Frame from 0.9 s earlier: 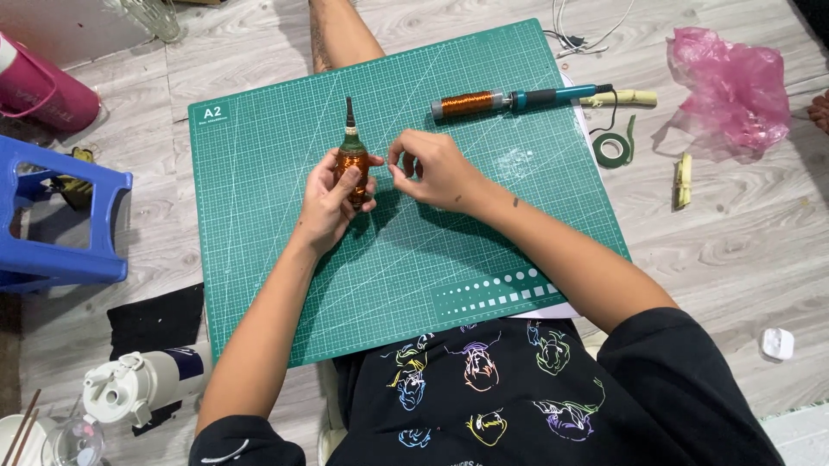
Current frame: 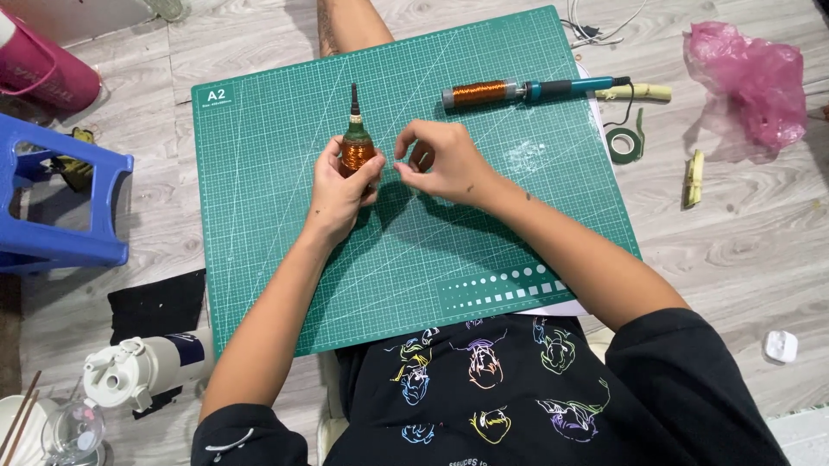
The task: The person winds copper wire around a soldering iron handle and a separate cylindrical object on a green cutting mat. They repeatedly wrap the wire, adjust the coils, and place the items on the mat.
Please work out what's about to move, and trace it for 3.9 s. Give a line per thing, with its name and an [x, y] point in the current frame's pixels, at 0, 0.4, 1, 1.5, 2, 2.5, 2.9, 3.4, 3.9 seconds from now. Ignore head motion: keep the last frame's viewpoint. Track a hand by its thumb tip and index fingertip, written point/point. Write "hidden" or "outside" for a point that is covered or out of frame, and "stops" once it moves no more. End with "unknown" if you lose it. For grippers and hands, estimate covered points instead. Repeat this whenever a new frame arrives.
green bulb-shaped tool wound with copper wire: [358, 151] [362, 157] [343, 152] [322, 142] [317, 138] [311, 137] [314, 140] [316, 140] [324, 141]
left hand: [383, 159]/[363, 144] [389, 166]/[365, 144] [370, 157]/[349, 141] [351, 148]/[333, 135] [346, 143]/[329, 131] [337, 138]/[322, 128] [338, 139]/[330, 132] [342, 138]/[332, 127] [350, 143]/[337, 131]
right hand: [401, 164]/[399, 154] [403, 164]/[398, 143] [417, 147]/[405, 138] [436, 143]/[448, 142] [473, 67]/[464, 51] [506, 46]/[497, 33] [504, 49]/[493, 35] [482, 62]/[478, 48] [476, 63]/[471, 47]

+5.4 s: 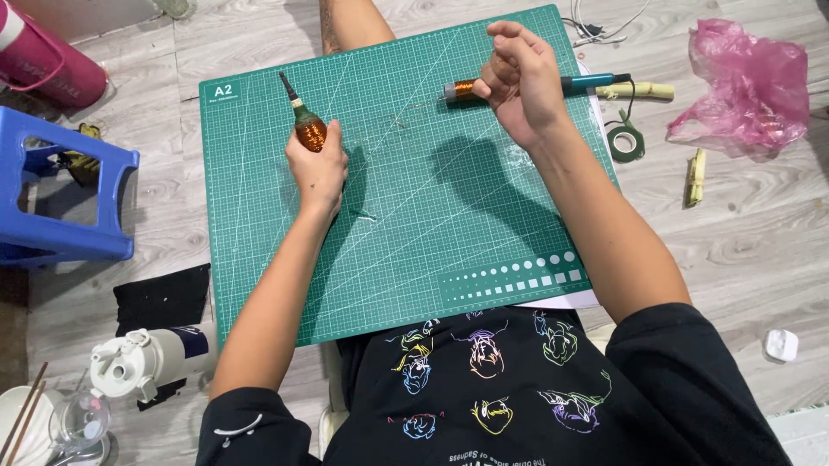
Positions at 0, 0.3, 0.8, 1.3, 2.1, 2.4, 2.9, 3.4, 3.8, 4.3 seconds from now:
right hand: [500, 40]/[492, 26] [494, 42]/[482, 24] [503, 54]/[482, 19] [479, 43]/[474, 47] [506, 40]/[495, 67] [468, 71]/[455, 71] [462, 144]/[460, 129] [451, 157]/[458, 158] [439, 119]/[454, 129] [466, 78]/[463, 77]

